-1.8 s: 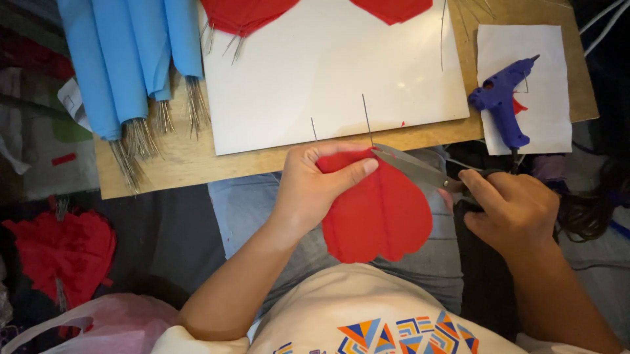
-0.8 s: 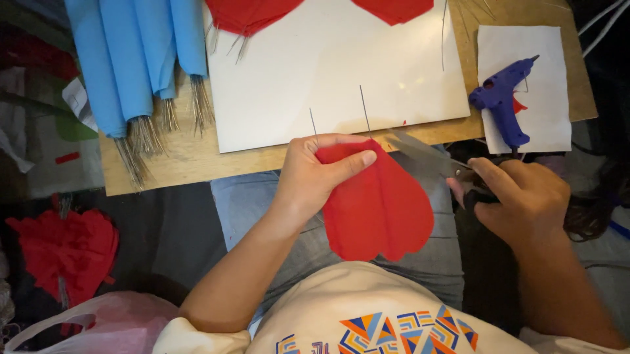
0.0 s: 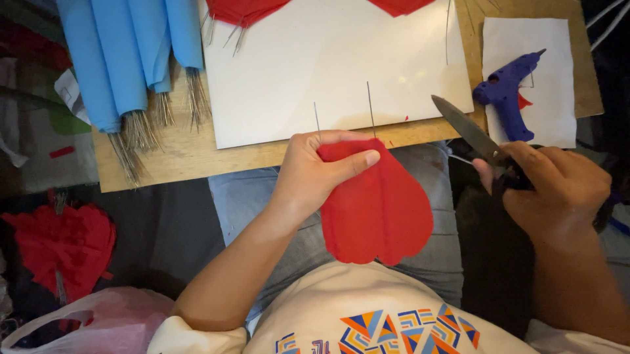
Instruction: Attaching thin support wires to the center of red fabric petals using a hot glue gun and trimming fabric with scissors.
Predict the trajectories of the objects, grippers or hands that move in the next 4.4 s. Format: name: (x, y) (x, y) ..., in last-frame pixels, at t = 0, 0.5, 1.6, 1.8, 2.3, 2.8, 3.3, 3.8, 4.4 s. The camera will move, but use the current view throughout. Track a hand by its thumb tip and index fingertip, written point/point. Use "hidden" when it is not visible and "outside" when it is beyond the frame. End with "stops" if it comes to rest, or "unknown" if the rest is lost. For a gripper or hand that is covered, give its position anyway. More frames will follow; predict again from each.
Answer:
black-handled scissors: (495, 155) (520, 160) (457, 235) (455, 226) (451, 224) (449, 227) stops
red fabric petal with wires: (377, 206) (384, 183) (354, 244) (335, 229) (334, 212) (365, 207) (373, 206) (382, 205) (385, 206)
left hand: (376, 154)/(375, 142) (366, 159)/(339, 167) (352, 214)/(388, 207) (317, 204)/(370, 191) (359, 182)/(357, 121) (368, 185)/(369, 120) (376, 186)/(378, 121) (382, 189)/(385, 127) (384, 197)/(389, 137)
right hand: (476, 156)/(505, 150) (457, 213)/(464, 184) (455, 266)/(440, 249) (454, 258)/(441, 238) (457, 259)/(436, 241) (455, 264)/(438, 249) (449, 263)/(437, 251) (442, 261)/(440, 249) (462, 265)/(436, 253)

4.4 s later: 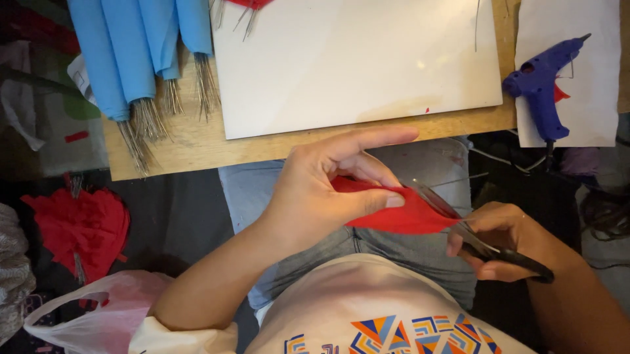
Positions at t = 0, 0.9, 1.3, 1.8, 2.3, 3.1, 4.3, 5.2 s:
black-handled scissors: (469, 234) (468, 210) (506, 157) (494, 188) (506, 195) (498, 196) (406, 72) (406, 72)
red fabric petal with wires: (402, 211) (369, 215) (394, 234) (352, 267) (352, 273) (361, 252) (288, 214) (322, 185)
left hand: (400, 202)/(409, 135) (388, 197)/(396, 140) (406, 230)/(421, 150) (400, 236)/(415, 153) (392, 251)/(418, 169) (395, 227)/(408, 143) (290, 193)/(287, 162) (309, 153)/(307, 106)
right hand: (482, 275)/(453, 258) (457, 241)/(452, 224) (448, 207)/(460, 165) (416, 238)/(419, 200) (453, 196)/(436, 221) (411, 219)/(449, 184) (442, 100)/(463, 70) (367, 146)/(361, 134)

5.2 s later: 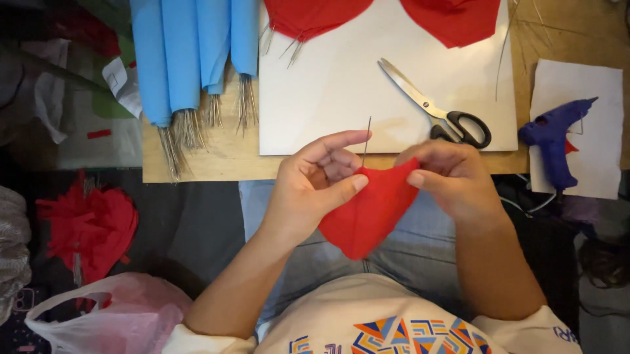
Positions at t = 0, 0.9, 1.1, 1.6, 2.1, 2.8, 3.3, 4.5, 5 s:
black-handled scissors: (435, 111) (438, 175) (459, 257) (462, 296) (469, 290) (460, 150) (444, 117) (454, 129) (454, 129)
red fabric petal with wires: (368, 209) (361, 252) (385, 263) (409, 277) (400, 272) (362, 262) (338, 261) (401, 187) (385, 161)
left hand: (365, 179)/(366, 137) (374, 231)/(376, 222) (394, 251)/(392, 240) (412, 255)/(401, 250) (410, 262)/(401, 255) (378, 237)/(382, 204) (347, 225)/(357, 221) (360, 245)/(379, 212) (338, 221)/(322, 162)
right hand: (412, 178)/(404, 166) (447, 216)/(441, 174) (490, 314)/(439, 269) (472, 340)/(447, 320) (469, 330)/(457, 311) (452, 186)/(471, 170) (438, 174)/(446, 141) (393, 217)/(384, 232) (428, 200)/(410, 205)

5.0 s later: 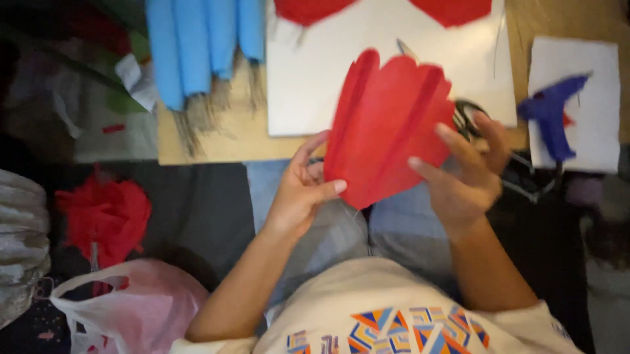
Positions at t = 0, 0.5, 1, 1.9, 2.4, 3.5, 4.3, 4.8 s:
red fabric petal with wires: (386, 128) outside outside outside (438, 5) (428, 8) (404, 72) (536, 37)
left hand: (344, 186)/(327, 135) outside outside (380, 73)/(398, 50) (397, 135)/(418, 92) (386, 99)/(406, 81) (361, 137)/(387, 123) (384, 155)/(422, 140)
right hand: (426, 160)/(410, 166) (511, 56)/(508, 48) (540, 22)/(532, 18) (448, 41)/(453, 32) (411, 91)/(417, 68) (414, 89)/(403, 102) outside outside/(596, 82)

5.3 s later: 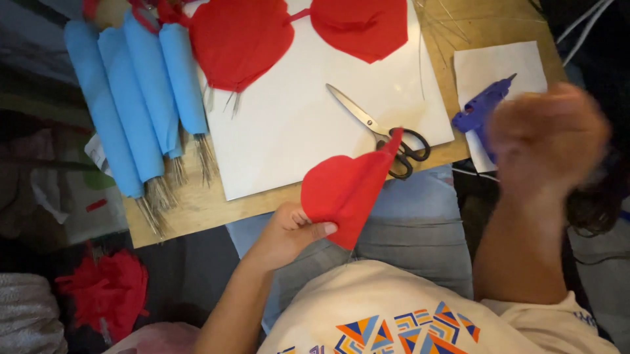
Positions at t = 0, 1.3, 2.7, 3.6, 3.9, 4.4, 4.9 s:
red fabric petal with wires: (349, 192) (320, 138) (235, 41) stops
long red fabric strip: (333, 22) (333, 22) (320, 140) (287, 153) (254, 146) (314, 173) (335, 216)
red fabric strip: outside outside outside outside outside outside (373, 187)
left hand: (335, 226)/(345, 221) (271, 167)/(282, 161) (307, 104)/(307, 104) (262, 130)/(271, 125) (242, 124)/(260, 136) (305, 122)/(313, 112) (359, 170)/(375, 150)
right hand: (569, 106)/(549, 122) (363, 119)/(370, 123) (310, 144)/(313, 142) (379, 201)/(372, 203) outside (398, 7)/(387, 5) (395, 201)/(393, 188)

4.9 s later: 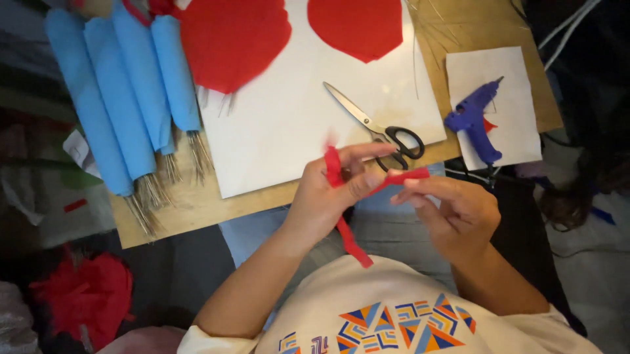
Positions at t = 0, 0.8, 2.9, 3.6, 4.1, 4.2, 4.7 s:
long red fabric strip: (341, 211) (333, 206) (272, 70) (274, 81) (266, 87) stops
red fabric strip: (399, 178) (361, 257) hidden hidden hidden hidden hidden
left hand: (374, 164)/(388, 144) (337, 176)/(382, 190) (287, 50)/(295, 36) (284, 57)/(293, 38) (243, 37)/(210, 4) (224, 34)/outside outside
right hand: (406, 195)/(405, 182) (421, 246)/(415, 237) outside outside outside outside outside

